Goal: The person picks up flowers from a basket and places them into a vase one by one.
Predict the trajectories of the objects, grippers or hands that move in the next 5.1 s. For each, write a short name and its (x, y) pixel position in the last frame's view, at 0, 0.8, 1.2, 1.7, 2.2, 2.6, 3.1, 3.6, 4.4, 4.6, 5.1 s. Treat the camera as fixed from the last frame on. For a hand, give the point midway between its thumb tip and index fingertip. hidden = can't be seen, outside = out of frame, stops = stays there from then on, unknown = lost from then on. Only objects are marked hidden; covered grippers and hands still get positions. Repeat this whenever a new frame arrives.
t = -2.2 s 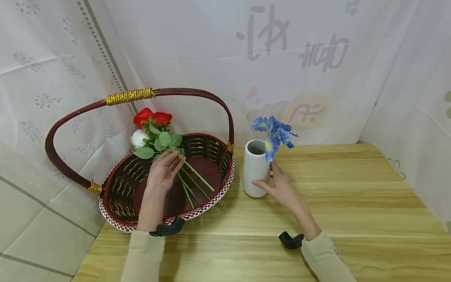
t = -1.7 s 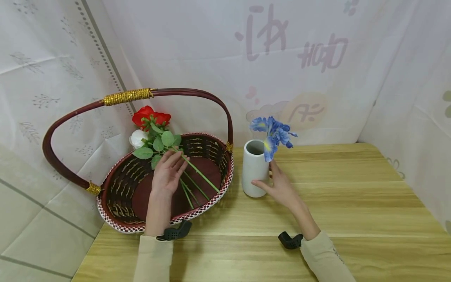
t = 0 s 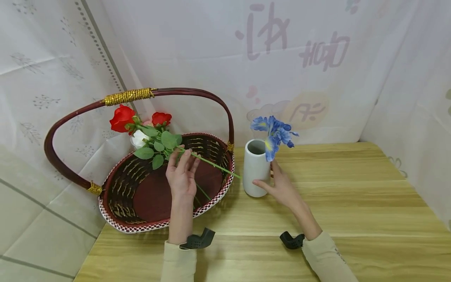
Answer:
large red rose: (159, 137) (142, 147) (130, 152) (122, 149) (136, 142) (150, 133) (161, 126) (174, 123) (191, 114) (192, 112) (197, 107)
left hand: (180, 148) (176, 149) (172, 150) (175, 147) (187, 144) (195, 143) (203, 141) (212, 140) (222, 137) (223, 136) (225, 134)

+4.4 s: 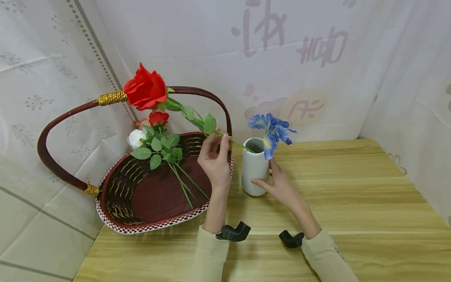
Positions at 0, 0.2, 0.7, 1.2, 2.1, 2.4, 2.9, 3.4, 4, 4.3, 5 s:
large red rose: (187, 113) (189, 110) (193, 106) (201, 99) (224, 94) (229, 94) (238, 94) (241, 96) (249, 98) (254, 99) (255, 101)
left hand: (219, 135) (220, 134) (222, 133) (225, 129) (237, 132) (238, 133) (240, 134) (243, 135) (244, 137) stops

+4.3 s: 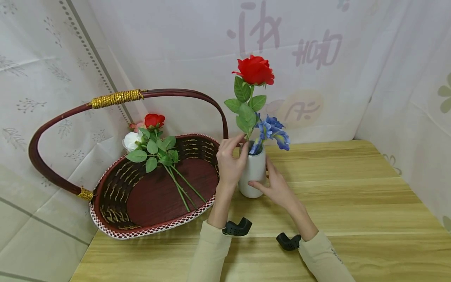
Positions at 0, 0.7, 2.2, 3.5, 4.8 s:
large red rose: (250, 101) (250, 103) (257, 108) (260, 108) (260, 106)

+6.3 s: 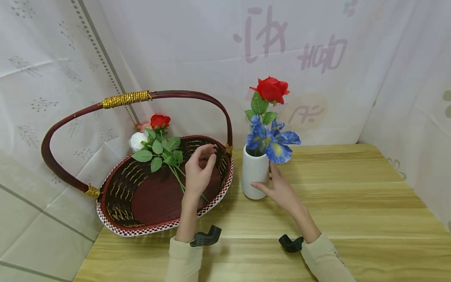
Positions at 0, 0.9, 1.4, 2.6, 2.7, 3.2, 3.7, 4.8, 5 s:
left hand: (209, 151) (199, 155) (195, 158) (157, 156) (155, 157) (159, 163) (162, 165) (166, 165) (166, 166)

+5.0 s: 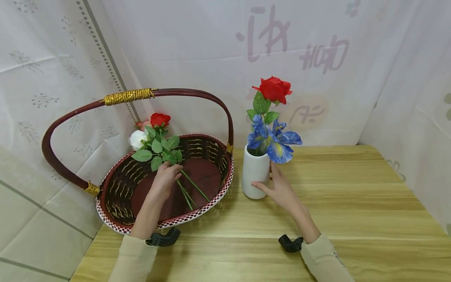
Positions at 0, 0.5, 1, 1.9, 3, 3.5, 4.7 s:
left hand: (167, 164) (170, 165) (172, 163) (175, 159) (165, 152) stops

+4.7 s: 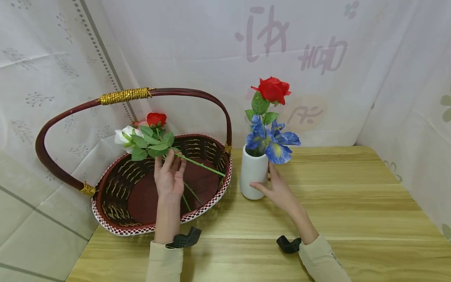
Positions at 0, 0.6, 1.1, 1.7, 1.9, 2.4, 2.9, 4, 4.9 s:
white rose: (150, 145) (149, 143) (145, 149) (145, 155) (141, 156) (134, 155) (128, 156) (154, 143) (171, 136)
left hand: (161, 149) (163, 147) (165, 147) (169, 147) (167, 147) (166, 148) (163, 149) (189, 142) (205, 141)

